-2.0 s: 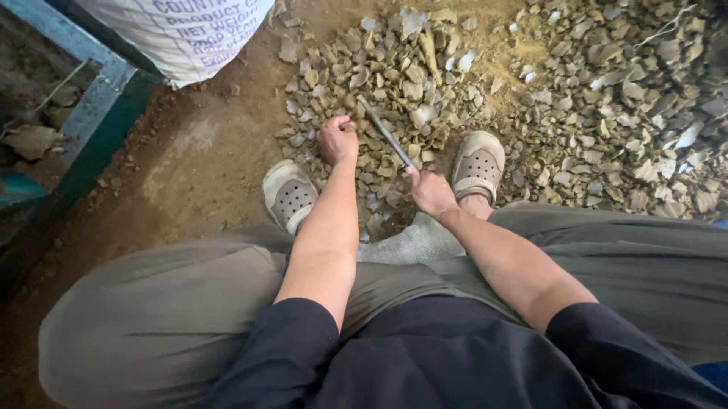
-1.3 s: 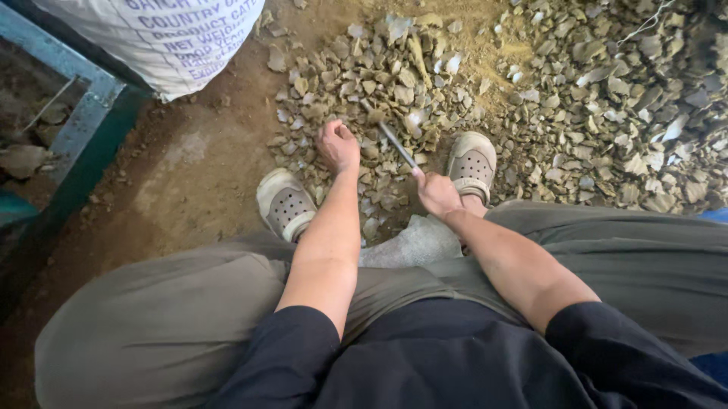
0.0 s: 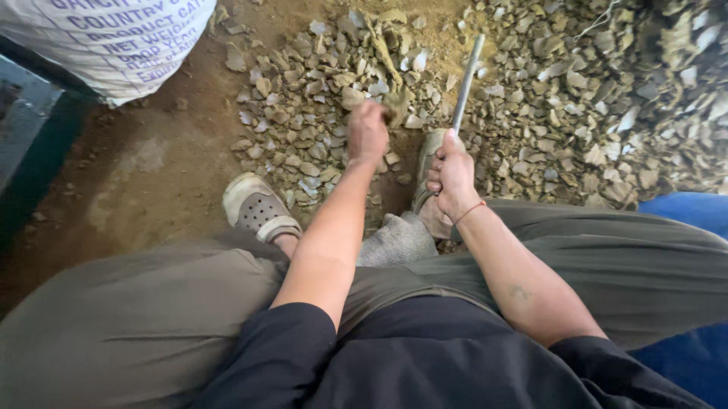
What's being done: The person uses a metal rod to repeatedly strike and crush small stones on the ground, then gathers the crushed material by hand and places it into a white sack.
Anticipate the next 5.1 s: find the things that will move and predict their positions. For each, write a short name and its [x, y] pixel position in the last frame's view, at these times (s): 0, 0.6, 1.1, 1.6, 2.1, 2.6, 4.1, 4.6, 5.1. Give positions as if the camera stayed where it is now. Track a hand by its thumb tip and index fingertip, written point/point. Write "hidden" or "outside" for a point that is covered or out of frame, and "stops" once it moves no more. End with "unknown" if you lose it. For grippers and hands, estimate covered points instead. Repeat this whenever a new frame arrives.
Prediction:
metal rod: [464, 97] [364, 146] [366, 122] [372, 126] [369, 142] [361, 142] [415, 115] [405, 109] [398, 129]
left hand: [378, 115]/[384, 112] [329, 119]/[317, 117] [327, 117]/[322, 115] [306, 84]/[301, 74] [331, 82]/[326, 69] [316, 111]/[311, 116] [305, 95]/[302, 95] stops
right hand: [453, 130]/[442, 156] [387, 169]/[398, 186] [394, 167]/[403, 181] [399, 165]/[407, 179] [392, 169]/[398, 190] [383, 168]/[394, 184] [427, 146]/[423, 170] [414, 147]/[411, 173] [411, 151]/[410, 176]

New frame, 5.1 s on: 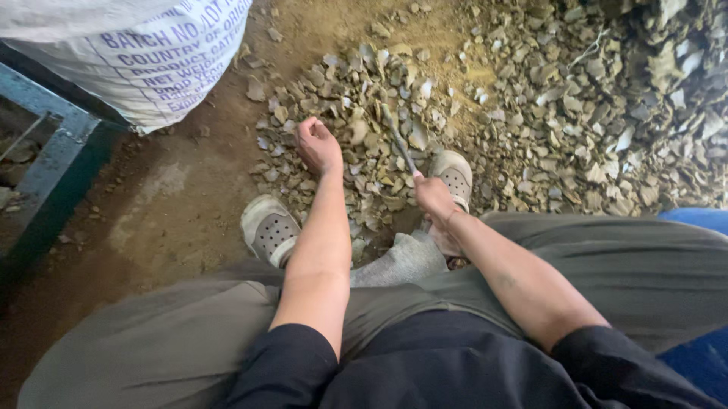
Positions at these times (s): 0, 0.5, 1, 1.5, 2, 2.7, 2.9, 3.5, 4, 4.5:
metal rod: [403, 149] [408, 82] [392, 104] [420, 110] [469, 111] [434, 137] [402, 149] [390, 132] [367, 98] [357, 124]
left hand: [318, 120]/[314, 119] [318, 125]/[315, 119] [319, 124]/[313, 119] [311, 127]/[302, 119] [315, 124]/[304, 118] [322, 130]/[312, 123] [319, 130]/[309, 123] [367, 143]/[363, 133] [312, 295]/[322, 238] [168, 257]/[180, 195]
right hand: [416, 170]/[415, 194] [423, 108]/[422, 132] [406, 135]/[408, 160] [430, 133]/[426, 154] [459, 141]/[454, 162] [427, 178]/[419, 198] [413, 180]/[415, 193] [405, 178]/[407, 191] [373, 116]/[378, 126] [382, 161]/[391, 175]

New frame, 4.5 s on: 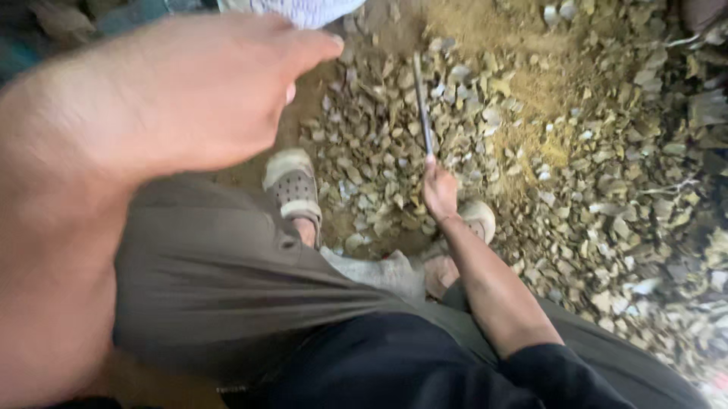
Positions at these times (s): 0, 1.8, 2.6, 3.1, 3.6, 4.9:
metal rod: [424, 117] [373, 117] [391, 184] [436, 151] [483, 129] [501, 132]
left hand: [278, 102]/[317, 57] [287, 100]/[274, 112] unknown
right hand: [428, 160]/[427, 178] [389, 148]/[390, 161] [416, 208]/[428, 214] [437, 192]/[431, 200] [461, 172]/[454, 183] [465, 165]/[445, 181]

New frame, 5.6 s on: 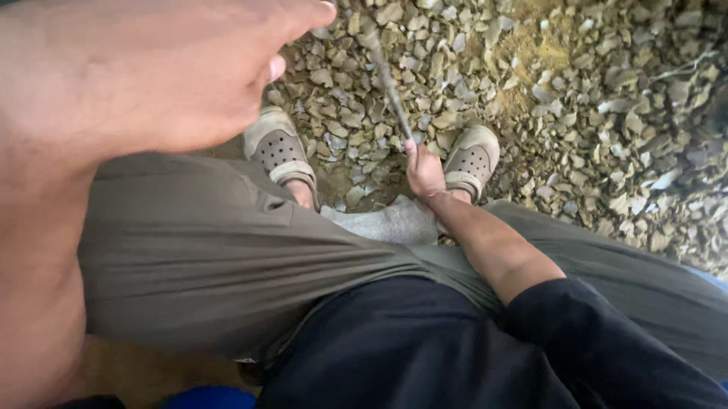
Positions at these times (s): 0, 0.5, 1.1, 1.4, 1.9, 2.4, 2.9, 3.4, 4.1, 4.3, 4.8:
metal rod: [395, 100] [354, 125] [352, 127] [376, 103] [491, 51] [592, 126] [566, 133] stops
small pile of crushed stone pieces: [381, 85] [381, 85] [381, 85] [381, 85] [381, 85] [381, 85] [390, 57] [379, 70] [369, 94] [380, 93] [344, 73]
left hand: [264, 57]/[289, 32] [222, 87]/[194, 82] [229, 83]/[207, 80] [226, 64]/[253, 39] [283, 50]/outside [238, 55]/[295, 1] [233, 65]/outside [308, 78]/[362, 5] [235, 110]/[319, 44] [226, 166]/[263, 65] [186, 238]/[186, 167]
right hand: [405, 143]/[408, 154] [387, 158]/[398, 164] [387, 161]/[400, 162] [397, 140]/[407, 150] [476, 104]/[468, 125] [569, 133]/[595, 145] [434, 84]/[458, 68] [426, 116]/[462, 126] [363, 194]/[331, 186] [358, 202]/[326, 206] [339, 195]/[312, 176]

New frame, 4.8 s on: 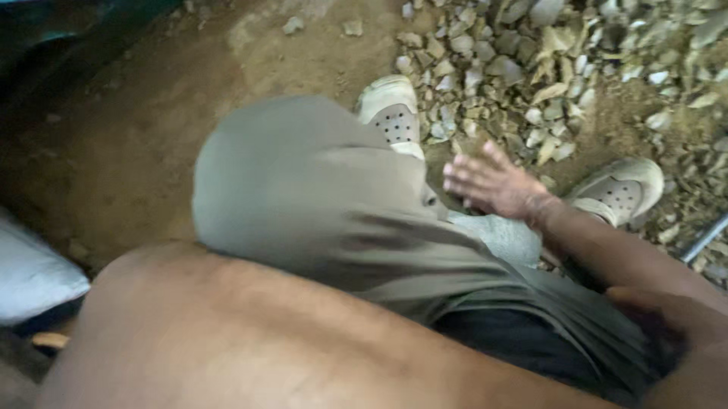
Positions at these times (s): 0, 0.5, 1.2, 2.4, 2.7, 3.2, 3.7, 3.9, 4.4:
small pile of crushed stone pieces: [512, 74] [529, 49] [568, 44] [608, 37] [646, 45] [585, 34] [565, 7] [563, 11] outside
left hand: [394, 250]/[413, 179] [445, 287]/[458, 234] [483, 311]/[483, 242] [512, 280]/[511, 211] [506, 294]/[502, 238] [497, 295]/[512, 242] [474, 228]/[484, 196] [499, 212]/[508, 194] [539, 164]/[551, 145]
right hand: [464, 201]/[439, 177] [532, 91]/[531, 60] [431, 133]/[426, 74] [562, 102]/[535, 69] [449, 176]/[436, 153] [487, 121]/[481, 119] [701, 48]/outside [662, 14]/outside outside

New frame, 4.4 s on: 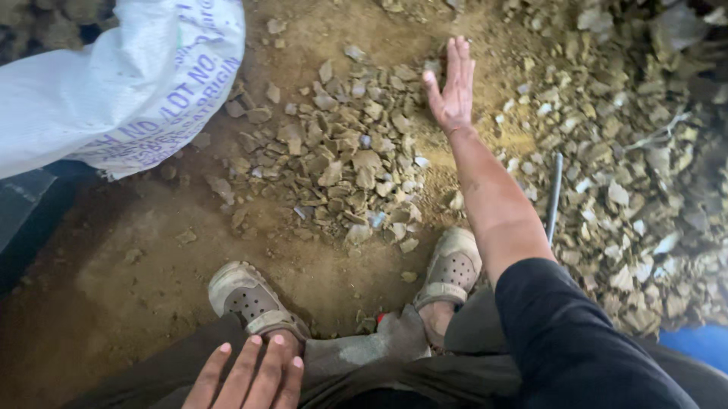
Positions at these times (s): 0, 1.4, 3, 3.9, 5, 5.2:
small pile of crushed stone pieces: [341, 153] [305, 204] [275, 203] [309, 227] [366, 155] [366, 155]
left hand: [283, 380]/[290, 357] outside/[339, 384] outside outside [297, 194]/[260, 174] [304, 188]/[261, 178]
right hand: [419, 73]/[450, 37] [225, 147]/[215, 125] [188, 256]/[160, 251] [250, 207]/[261, 183] [471, 127]/[504, 111] [463, 108]/[489, 78]

